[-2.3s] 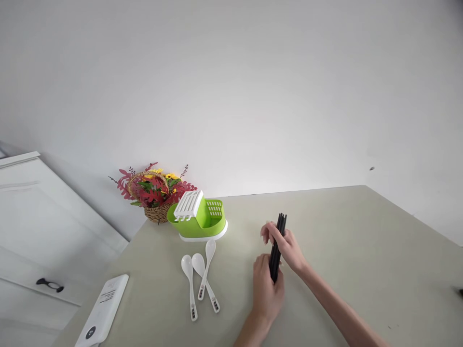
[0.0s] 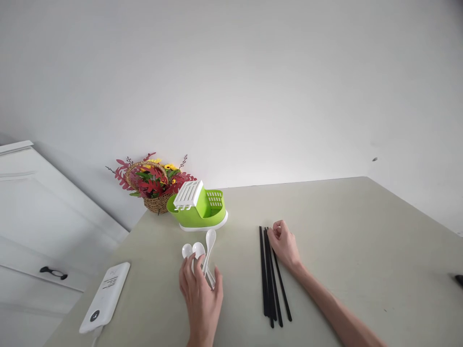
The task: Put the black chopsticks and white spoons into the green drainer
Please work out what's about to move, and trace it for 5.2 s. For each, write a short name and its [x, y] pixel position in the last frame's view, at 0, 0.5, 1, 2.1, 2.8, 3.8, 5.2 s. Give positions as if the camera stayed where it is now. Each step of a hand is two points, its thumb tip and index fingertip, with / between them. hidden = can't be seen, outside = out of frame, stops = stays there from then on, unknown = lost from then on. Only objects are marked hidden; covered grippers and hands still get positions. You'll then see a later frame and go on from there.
bunch of white spoons: [200, 254] [199, 258] [199, 258] [203, 257] [205, 259] [204, 255] [209, 245]
left hand: [214, 268]/[206, 257] [199, 271]/[186, 260] [199, 270]/[194, 268] [204, 271]/[199, 275] [206, 275]/[200, 272] [206, 278]/[192, 261] [212, 257]/[201, 252]
right hand: [271, 231]/[276, 233] [271, 232]/[275, 232] [270, 232]/[274, 233] [269, 232]/[274, 234] [285, 233]/[291, 235] [297, 238]/[301, 239] [297, 237]/[302, 238]

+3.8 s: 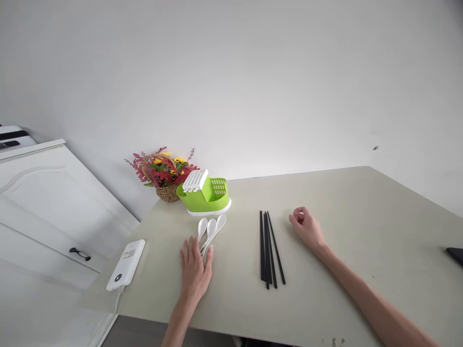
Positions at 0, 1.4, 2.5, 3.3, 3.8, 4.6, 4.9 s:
bunch of white spoons: [208, 235] [213, 228] [228, 225] [304, 218] [301, 223] [294, 222] [295, 221]
left hand: [209, 250]/[197, 237] [215, 234]/[205, 231] [216, 241]/[222, 233] [292, 245]/[295, 226] [299, 250]/[298, 229] [299, 239]/[297, 235] [300, 241]/[299, 237]
right hand: [291, 217]/[295, 218] [291, 216]/[296, 217] [288, 215]/[294, 217] [304, 198]/[307, 193] [303, 198]/[300, 203] [294, 210]/[288, 210] [294, 212]/[287, 208]

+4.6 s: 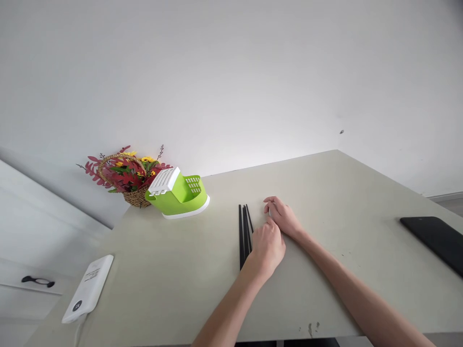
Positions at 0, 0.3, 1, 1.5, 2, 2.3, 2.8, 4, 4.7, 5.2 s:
green drainer: [179, 195] [179, 195] [179, 195] [184, 196] [188, 194] [211, 189] [248, 180] [254, 181] stops
pair of black chopsticks: hidden hidden hidden hidden hidden hidden hidden [239, 245] [229, 236] [228, 240]
bunch of white spoons: [271, 216] [273, 215] [276, 221] [275, 243] stops
left hand: [276, 233]/[274, 229] [277, 235]/[276, 231] [293, 251]/[282, 229] [184, 174]/[177, 167] [182, 176]/[181, 167] [209, 170]/[209, 159] [258, 162]/[254, 151] [239, 219]/[232, 223] [229, 215]/[224, 222] [230, 218]/[226, 219]
right hand: [270, 204]/[265, 205] [271, 206]/[264, 202] [270, 207]/[266, 202] [269, 205]/[266, 200] [278, 200]/[277, 196] [274, 201]/[274, 198] [274, 201]/[272, 198] [280, 199]/[278, 198] [278, 200]/[276, 200] [283, 204]/[280, 203]

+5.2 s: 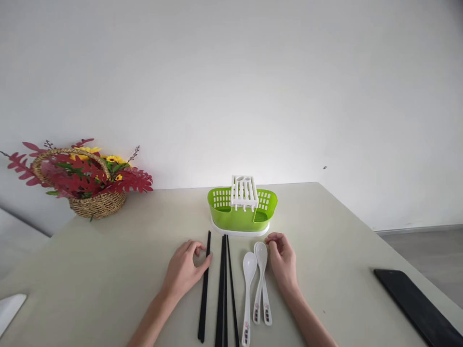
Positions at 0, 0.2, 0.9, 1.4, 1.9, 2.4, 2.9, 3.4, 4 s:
pair of black chopsticks: [205, 286] [188, 277] [186, 255] [182, 273] [175, 264] [136, 258] [203, 195] [212, 198] [179, 222]
left hand: [211, 255]/[206, 255] [203, 250]/[200, 250] [199, 247]/[201, 246] [199, 250]/[205, 250] [193, 258]/[199, 256] [196, 254]/[201, 254] [199, 253]/[202, 259] [198, 250]/[203, 256] [192, 250]/[195, 255]
right hand: [272, 244]/[269, 242] [276, 250]/[274, 247] [275, 255]/[273, 250] [190, 241]/[189, 247] [179, 230]/[185, 241] [188, 184]/[199, 196] [218, 161]/[224, 171] [222, 169]/[228, 162] [230, 267]/[237, 262]

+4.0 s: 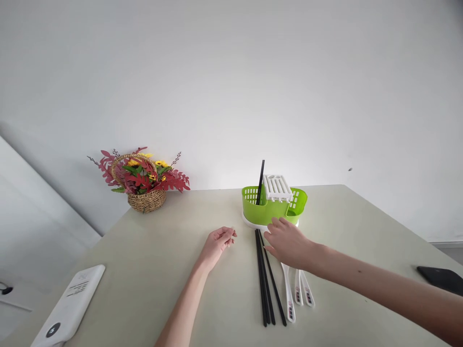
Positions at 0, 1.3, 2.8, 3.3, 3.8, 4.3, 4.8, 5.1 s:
pair of black chopsticks: [264, 278] hidden [243, 221] [246, 220] [250, 197] [258, 180] stops
left hand: [234, 230]/[235, 236] [234, 229]/[236, 237] [246, 237]/[249, 236] [247, 239]/[252, 232] [242, 236]/[239, 226] [236, 231]/[238, 234] stops

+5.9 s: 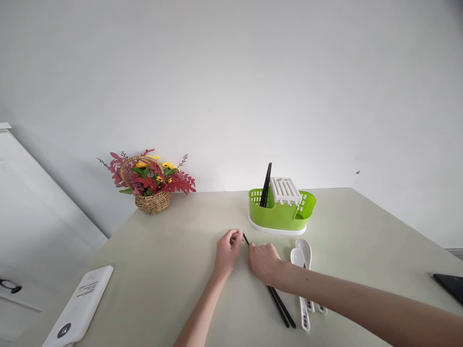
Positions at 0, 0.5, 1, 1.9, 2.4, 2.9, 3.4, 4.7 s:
pair of black chopsticks: [268, 280] [267, 279] [286, 294] [260, 165] [263, 181] [270, 180] stops
white spoon: [302, 298] [302, 298] [302, 298] [302, 298] [302, 298] [302, 298] [301, 279] [273, 198]
left hand: [243, 232]/[245, 236] [247, 233]/[255, 240] [268, 243]/[271, 250] [257, 144]/[249, 147] [269, 167]/[266, 170] [271, 190]/[269, 191] [300, 249]/[298, 252] [267, 200]/[272, 199]

